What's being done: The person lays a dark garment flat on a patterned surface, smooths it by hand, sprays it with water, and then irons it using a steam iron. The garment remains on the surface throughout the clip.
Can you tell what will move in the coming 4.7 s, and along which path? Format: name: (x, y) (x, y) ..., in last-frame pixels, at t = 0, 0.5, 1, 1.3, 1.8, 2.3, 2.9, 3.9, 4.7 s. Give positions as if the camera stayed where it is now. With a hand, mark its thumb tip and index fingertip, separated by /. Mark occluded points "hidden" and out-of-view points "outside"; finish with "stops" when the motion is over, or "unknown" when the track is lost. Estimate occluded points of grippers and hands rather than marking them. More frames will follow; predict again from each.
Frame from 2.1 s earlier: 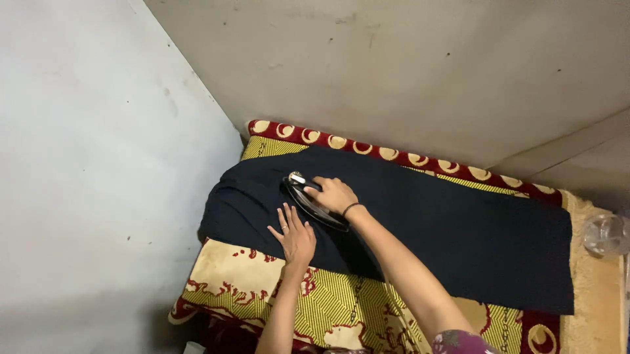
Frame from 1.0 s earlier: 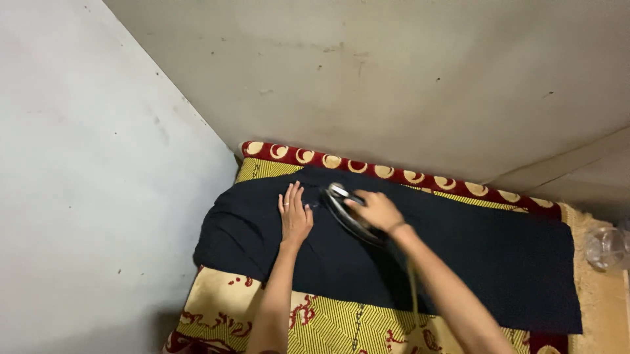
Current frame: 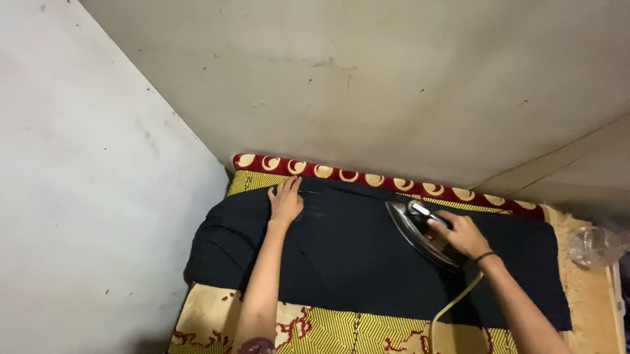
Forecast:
black and silver clothes iron: (425, 231) (337, 214) (322, 210) (363, 208) (395, 219) (367, 222) (336, 213) (315, 195) (302, 193)
left hand: (299, 198)/(300, 179) (292, 209)/(281, 181) (288, 210)/(287, 186) (296, 204)/(296, 188) (298, 204)/(297, 185) (295, 204)/(297, 185) (289, 206)/(286, 180) (283, 207)/(273, 182) (281, 207)/(269, 182)
right hand: (429, 223)/(431, 216) (333, 202)/(338, 198) (318, 197)/(324, 191) (358, 196)/(365, 191) (393, 213)/(402, 207) (375, 220)/(375, 211) (343, 208)/(342, 201) (321, 194)/(323, 190) (308, 188)/(305, 180)

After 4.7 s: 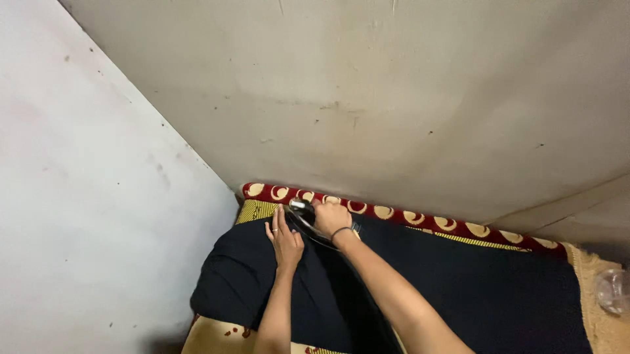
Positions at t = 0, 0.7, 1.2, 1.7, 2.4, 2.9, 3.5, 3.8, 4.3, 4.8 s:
black and silver clothes iron: (313, 220) (364, 234) (459, 268) (469, 288) (434, 270) (349, 240) (314, 225) (312, 232) (315, 232) (307, 247)
left hand: (292, 234)/(281, 208) (300, 226)/(302, 215) (303, 225)/(304, 213) (302, 225)/(304, 213) (278, 236)/(281, 227) (292, 253)/(276, 236) (279, 252)/(271, 235) (275, 251)/(268, 233) (271, 258)/(265, 240) (266, 258)/(258, 239)
right hand: (320, 215)/(316, 207) (373, 231)/(371, 219) (473, 271)/(477, 251) (489, 289)/(490, 271) (448, 271)/(444, 254) (353, 238)/(354, 226) (317, 223)/(313, 212) (320, 227)/(314, 218) (322, 227)/(319, 216) (315, 235)/(313, 231)

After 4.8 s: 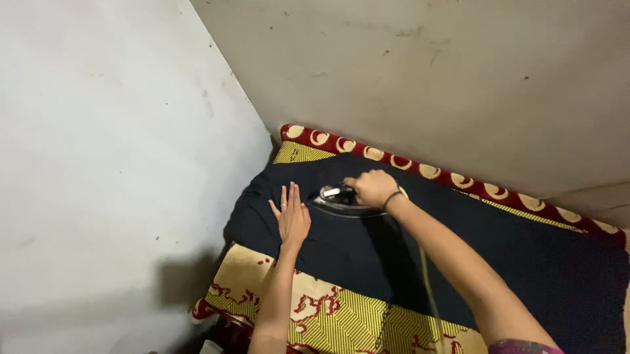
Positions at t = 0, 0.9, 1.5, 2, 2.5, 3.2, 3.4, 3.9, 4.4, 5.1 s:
black and silver clothes iron: (346, 200) (339, 190) (345, 179) (365, 201) (416, 208) (460, 229) (511, 249) (557, 282) (436, 232) (564, 290)
left hand: (302, 205)/(296, 185) (296, 206)/(286, 183) (294, 207)/(296, 184) (298, 209)/(299, 188) (302, 205)/(307, 188) (369, 205)/(358, 186) (369, 205)/(358, 186) (363, 204)/(355, 185) (355, 202)/(355, 175) (355, 199)/(353, 175)
right hand: (358, 190)/(354, 186) (349, 183)/(345, 178) (351, 171)/(349, 162) (376, 189)/(373, 184) (425, 206)/(425, 194) (476, 233)/(472, 220) (531, 254)/(527, 236) (579, 286)/(578, 270) (449, 235)/(447, 223) (585, 301)/(591, 287)

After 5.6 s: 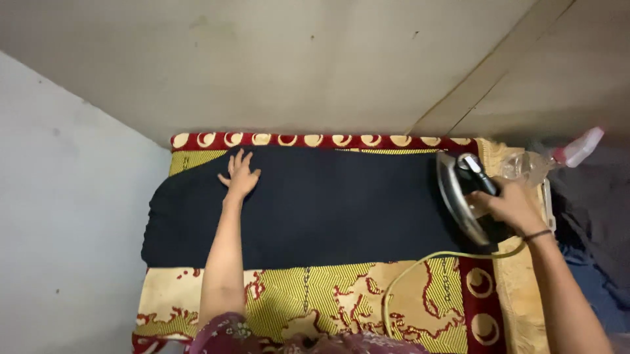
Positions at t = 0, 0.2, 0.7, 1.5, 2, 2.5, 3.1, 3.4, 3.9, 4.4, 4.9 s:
black and silver clothes iron: (471, 199) (411, 213) (328, 225) (443, 217) (458, 215) (357, 232) (293, 243) (318, 241) (335, 231) (475, 217) (564, 230)
left hand: (259, 173)/(253, 154) (271, 191)/(265, 174) (292, 216)/(284, 201) (298, 217)/(285, 201) (278, 214)/(278, 204) (250, 239)/(244, 224) (241, 248)/(237, 227) (243, 250)/(238, 226) (243, 248)/(240, 225) (241, 246)/(241, 229) (356, 276)/(361, 248)
right hand: (473, 195)/(480, 194) (410, 209)/(410, 204) (317, 226)/(318, 220) (445, 212)/(447, 207) (459, 207)/(464, 204) (352, 235)/(359, 230) (279, 247)/(295, 246) (304, 242)/(319, 243) (326, 220)/(340, 224) (479, 216)/(488, 204) (569, 260)/(589, 252)

